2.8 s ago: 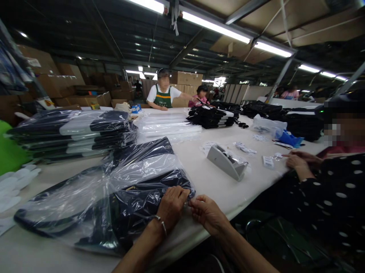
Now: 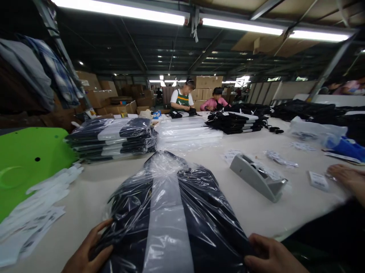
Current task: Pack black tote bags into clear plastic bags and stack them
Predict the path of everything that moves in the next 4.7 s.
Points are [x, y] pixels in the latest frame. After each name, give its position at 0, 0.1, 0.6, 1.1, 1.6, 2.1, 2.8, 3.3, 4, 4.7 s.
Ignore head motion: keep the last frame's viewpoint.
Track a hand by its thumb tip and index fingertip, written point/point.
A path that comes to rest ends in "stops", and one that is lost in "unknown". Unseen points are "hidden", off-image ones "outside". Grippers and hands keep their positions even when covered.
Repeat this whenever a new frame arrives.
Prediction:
black tote in clear plastic bag: [171, 220] [172, 216] [168, 186] [166, 188] [166, 188] [167, 186] [168, 185] [167, 185] [169, 186] [169, 187]
left hand: [110, 238]/[110, 219] [120, 216]/[121, 199] [145, 176]/[146, 168] [160, 263]/[158, 250] [172, 244]/[166, 227] [166, 239]/[164, 228] [161, 231]/[165, 230] [161, 238]/[161, 233] [173, 244]/[172, 241] [161, 252]/[163, 243]
right hand: [247, 261]/[251, 261] [243, 256]/[248, 257] [190, 236]/[191, 229] [172, 246]/[163, 241] [168, 238]/[165, 235] [172, 238]/[168, 242] [175, 241]/[167, 231] [181, 239]/[171, 222] [182, 232]/[178, 233] [173, 235]/[173, 241]

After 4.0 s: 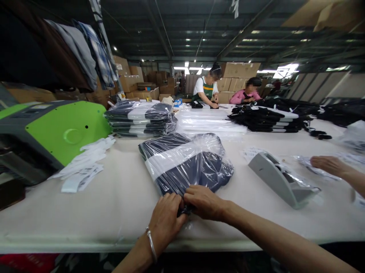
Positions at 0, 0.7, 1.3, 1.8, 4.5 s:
left hand: [182, 213]/[182, 211] [172, 215]/[174, 210] [165, 231]/[173, 216] [161, 211]/[166, 206] [186, 209]/[185, 203]
right hand: [191, 207]/[187, 206] [184, 206]/[182, 211] [182, 218]/[176, 213] [176, 220]/[171, 212] [324, 214]/[336, 220]

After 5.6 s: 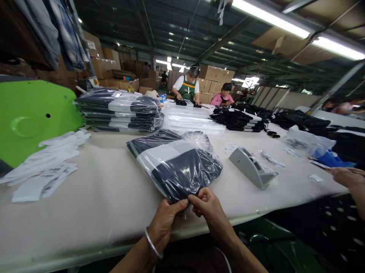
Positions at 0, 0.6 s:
right hand: [189, 195]/[200, 198] [190, 206]/[196, 199]

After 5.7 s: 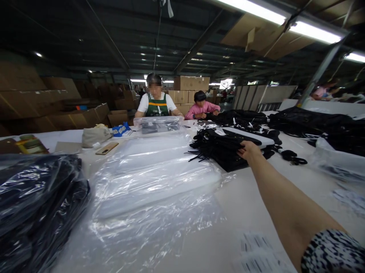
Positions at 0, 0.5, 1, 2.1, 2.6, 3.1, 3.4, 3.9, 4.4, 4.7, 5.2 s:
black tote with paper band and tags: [231, 142] [267, 120] hidden hidden hidden hidden hidden hidden hidden hidden hidden
right hand: [240, 139]/[240, 139] [297, 28]/outside unknown

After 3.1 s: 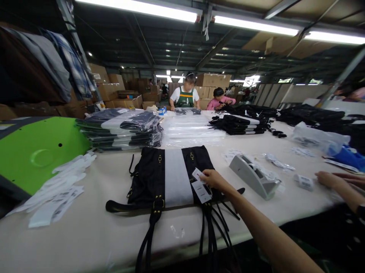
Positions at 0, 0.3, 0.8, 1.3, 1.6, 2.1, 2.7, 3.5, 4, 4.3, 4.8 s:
right hand: [200, 178]/[202, 179] [201, 191]/[202, 195] [211, 177]/[215, 173] [232, 182]/[231, 181] [233, 181]/[233, 181] [206, 164]/[206, 166] [189, 175]/[189, 168] [211, 232]/[204, 213] [212, 212]/[209, 215] [208, 211]/[206, 207] [212, 180]/[210, 180]

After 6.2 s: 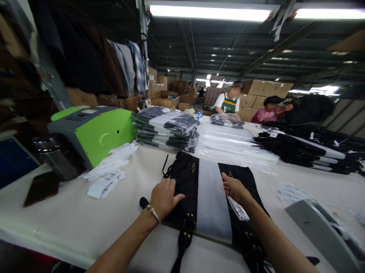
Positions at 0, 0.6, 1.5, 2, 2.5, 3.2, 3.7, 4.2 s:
black tote with paper band and tags: [210, 199] [209, 200] [208, 189] [211, 193] [210, 194] [209, 196] [208, 194] [213, 199]
left hand: [182, 195]/[176, 190] [185, 199]/[183, 198] [183, 156]/[182, 159] [184, 156]/[179, 154] [184, 160]/[177, 159] [169, 203]/[166, 199] unknown
right hand: [220, 175]/[218, 179] [183, 172]/[187, 166] [175, 174]/[175, 169] [172, 183]/[173, 175] [173, 191]/[170, 183] [181, 169]/[180, 161] [171, 163]/[176, 156] [200, 156]/[201, 150]

